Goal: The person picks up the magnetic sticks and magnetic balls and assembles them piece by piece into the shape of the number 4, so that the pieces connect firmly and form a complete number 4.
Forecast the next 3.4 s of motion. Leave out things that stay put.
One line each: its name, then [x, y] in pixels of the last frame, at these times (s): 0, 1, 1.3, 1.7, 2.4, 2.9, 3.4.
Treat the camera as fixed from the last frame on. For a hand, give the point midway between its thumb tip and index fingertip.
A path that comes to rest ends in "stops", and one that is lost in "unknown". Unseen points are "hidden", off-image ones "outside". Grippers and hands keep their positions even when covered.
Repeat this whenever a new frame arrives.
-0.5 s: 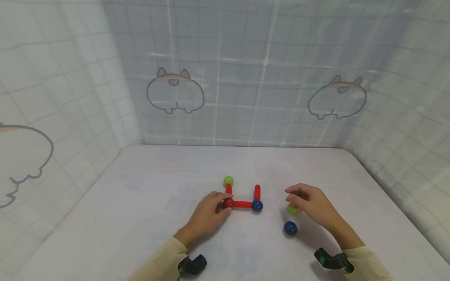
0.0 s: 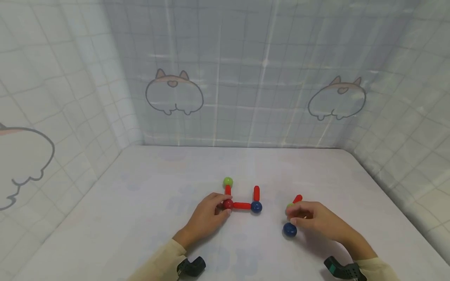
blue magnetic ball: [290, 229] [288, 222] [287, 214] [288, 206] [284, 194] [272, 182] [270, 180]
right hand: [284, 219] [282, 224] [280, 214] [281, 207] [276, 193] [267, 179] [264, 177]

